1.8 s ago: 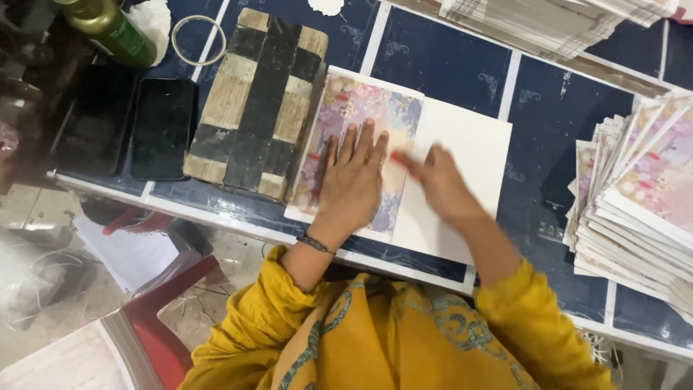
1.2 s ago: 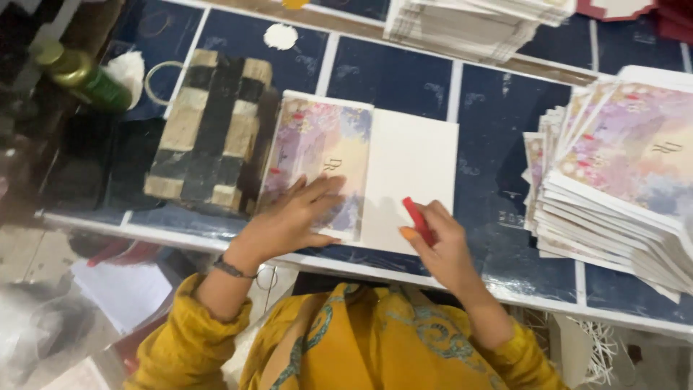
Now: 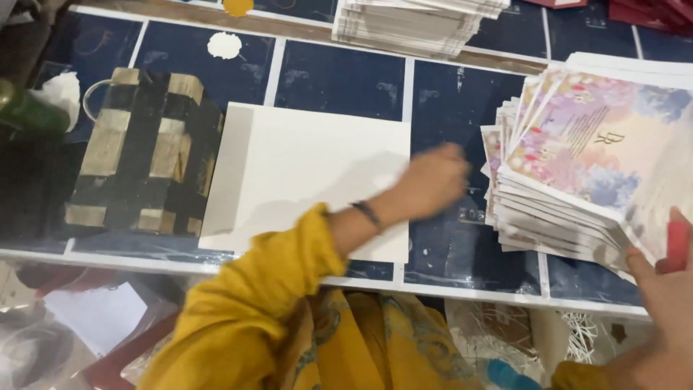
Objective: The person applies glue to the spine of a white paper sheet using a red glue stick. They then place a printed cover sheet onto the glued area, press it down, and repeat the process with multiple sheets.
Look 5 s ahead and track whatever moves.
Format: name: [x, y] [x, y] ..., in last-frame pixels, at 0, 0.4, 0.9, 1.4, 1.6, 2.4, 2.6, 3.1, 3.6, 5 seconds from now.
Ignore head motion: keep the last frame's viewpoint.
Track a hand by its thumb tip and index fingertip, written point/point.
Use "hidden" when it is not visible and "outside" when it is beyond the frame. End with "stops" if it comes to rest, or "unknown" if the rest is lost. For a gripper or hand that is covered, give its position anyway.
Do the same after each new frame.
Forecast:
red stick tool: [677, 247] [504, 228] [431, 206] [316, 201] [316, 199] [311, 197] [311, 197] [346, 246] [353, 132] [621, 236]
floral printed sheet: [612, 152] [581, 153] stops
floral printed sheet: [309, 182] [303, 177] [281, 184] [225, 180] [229, 178] [243, 176] [244, 176] [247, 173] [256, 173] [571, 126]
left hand: [459, 183]/[459, 180] [413, 200]/[395, 178] [344, 183]/[358, 155] [258, 196]/[256, 167] [264, 192]/[269, 161] [267, 177]/[272, 158] [269, 180]/[272, 161] [297, 188]/[295, 156] [288, 185]/[296, 158] [607, 245]/[611, 227]
right hand: [632, 249]/[669, 208] [482, 221]/[485, 210] [408, 205]/[409, 182] [278, 200]/[287, 163] [281, 203]/[286, 165] [278, 197]/[287, 164] [276, 195]/[287, 165] [341, 241]/[310, 224] [330, 123]/[315, 110] [609, 216]/[625, 204]

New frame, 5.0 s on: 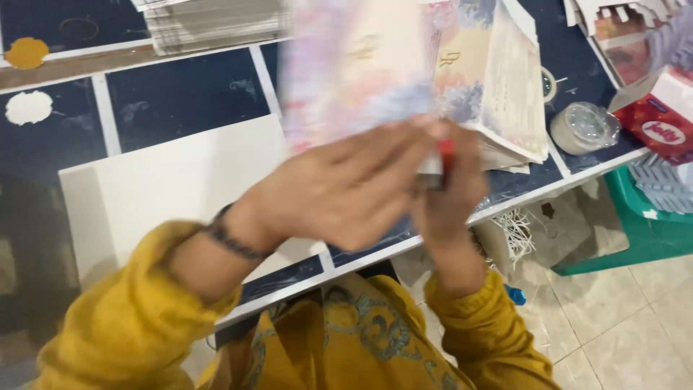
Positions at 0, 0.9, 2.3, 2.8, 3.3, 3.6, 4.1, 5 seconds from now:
red stick tool: [445, 160] [489, 149] [301, 189] [352, 175] [381, 180] [370, 180] [365, 180] [273, 204]
floral printed sheet: [363, 76] [449, 75] [459, 64] stops
floral printed sheet: [184, 200] [184, 200] [171, 218] [184, 221] [181, 208] [185, 202] [181, 202] [162, 210]
left hand: [425, 178]/[423, 160] [329, 168]/[330, 160] [216, 208]/[216, 175] [303, 192]/[300, 178] [301, 192]/[297, 186] [300, 191]/[300, 183] [296, 188]/[298, 183] [178, 215]/[183, 191]
right hand: [430, 146]/[436, 131] [473, 155]/[483, 157] [286, 201]/[286, 186] [330, 182]/[334, 172] [361, 184]/[363, 175] [350, 183]/[355, 180] [348, 185]/[347, 182] [252, 212]/[247, 190]

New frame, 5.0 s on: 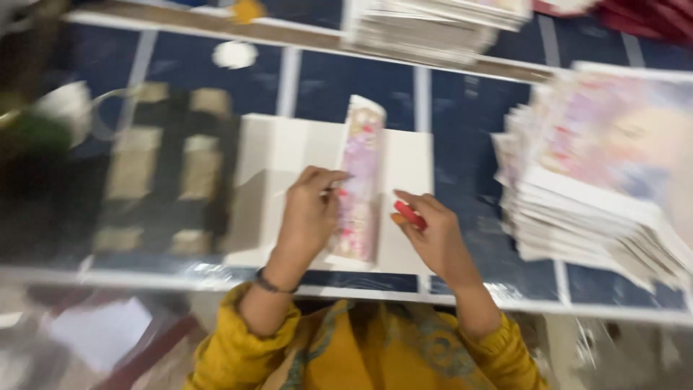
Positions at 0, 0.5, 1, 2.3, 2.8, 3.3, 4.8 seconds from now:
red stick tool: [414, 218] [344, 217] [342, 215] [359, 184] [379, 198] [403, 213] outside
floral printed sheet: [336, 186] [324, 185] [329, 187] [317, 183] [305, 161] [295, 162] [570, 164]
left hand: [332, 193]/[348, 175] [276, 218]/[270, 186] [290, 191]/[301, 175] [313, 204]/[307, 165] [325, 278]/[343, 224] [311, 237]/[324, 218] [430, 203]/[421, 193]
right hand: [392, 217]/[395, 195] [300, 214]/[308, 181] [306, 216]/[308, 186] [344, 183]/[329, 171] unknown

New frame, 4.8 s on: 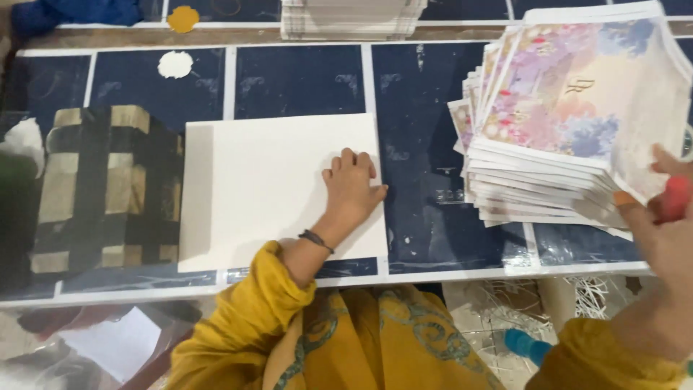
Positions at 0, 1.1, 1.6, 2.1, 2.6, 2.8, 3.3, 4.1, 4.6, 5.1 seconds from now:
red stick tool: [676, 200] [282, 208] [287, 207] [319, 237] [311, 140] [309, 158] [350, 236] outside [667, 190] [531, 215]
floral printed sheet: [281, 191] [213, 197] [218, 198] [225, 197] [230, 194] [235, 192] [234, 197] [607, 106] [583, 107] [500, 129]
floral printed sheet: hidden [290, 191] [290, 191] [290, 191] [290, 191] [290, 191] [290, 191] [290, 191] [290, 191] [263, 207]
left hand: [382, 186]/[370, 177] [216, 207]/[218, 184] [225, 188]/[236, 176] [260, 196]/[254, 165] [258, 200]/[257, 168] [258, 203]/[255, 168] [271, 283]/[279, 227] [637, 214]/[662, 208] [385, 193]/[370, 186] [384, 201]/[364, 178]
right hand: [611, 198]/[649, 156] [241, 216]/[243, 180] [248, 219]/[245, 187] [280, 229]/[299, 237] [294, 135]/[268, 124] [289, 163]/[279, 149] [340, 247]/[324, 218] [643, 171]/[688, 156] [625, 198]/[658, 147] [495, 208]/[505, 172]

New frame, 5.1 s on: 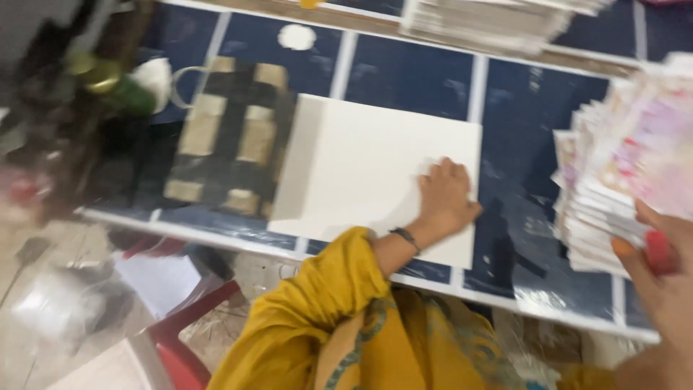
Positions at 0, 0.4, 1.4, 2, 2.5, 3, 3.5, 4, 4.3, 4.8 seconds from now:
red stick tool: [660, 253] [479, 196] [387, 187] [417, 189] [412, 238] [416, 136] [407, 236] [442, 227] [454, 230] [517, 223]
floral printed sheet: [377, 179] [362, 174] [322, 159] [330, 161] [331, 159] [336, 159] [339, 165] [343, 165] [341, 166] [383, 142]
left hand: [478, 204]/[461, 177] [383, 174]/[402, 153] [356, 164]/[344, 141] [371, 175]/[365, 138] [362, 174]/[366, 139] [358, 173]/[362, 142] [361, 182]/[362, 145] [355, 233]/[367, 192] [359, 246]/[383, 213] [411, 197]/[417, 166]
right hand: [615, 237]/[637, 203] [455, 194]/[455, 169] [352, 188]/[355, 150] [419, 206]/[402, 172] [406, 233]/[370, 216] [397, 124]/[377, 110] [368, 221]/[386, 222] [421, 232]/[425, 206] [442, 231]/[442, 214] [495, 226]/[499, 211]

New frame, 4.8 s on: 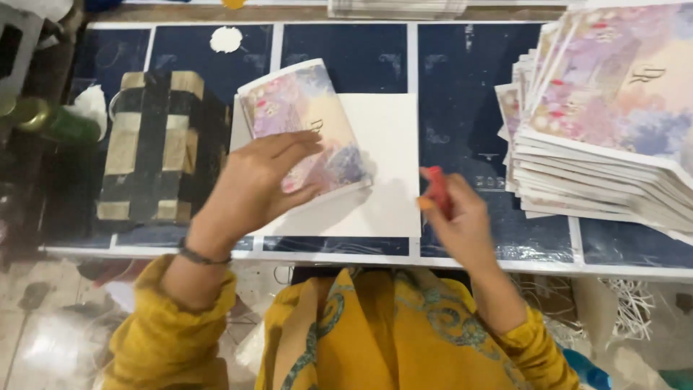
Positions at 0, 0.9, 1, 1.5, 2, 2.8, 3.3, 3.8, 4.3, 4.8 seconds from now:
red stick tool: [439, 193] [621, 173] outside outside outside [499, 220] [432, 190] [435, 187] [462, 191] [460, 193]
floral printed sheet: [305, 135] [568, 34] [687, 41] [649, 90] [590, 96] stops
black-taped block: [157, 146] [157, 146] [157, 146] [157, 146] [157, 146] [157, 146] [157, 146] [200, 144] [165, 144] [165, 144]
left hand: [328, 185]/[327, 154] outside outside [589, 188]/[639, 149] [417, 174]/[401, 166] [414, 164]/[402, 158] [104, 153]/[99, 137] [156, 152]/[162, 137] [206, 142]/[197, 143] [419, 179]/[414, 171]
right hand: [418, 199]/[420, 184] [554, 154]/[629, 121] outside [656, 203]/outside [613, 222]/[607, 194] [487, 194]/[477, 185] [406, 170]/[417, 167] [411, 173]/[421, 166] [455, 174]/[449, 156] [453, 176]/[447, 160]

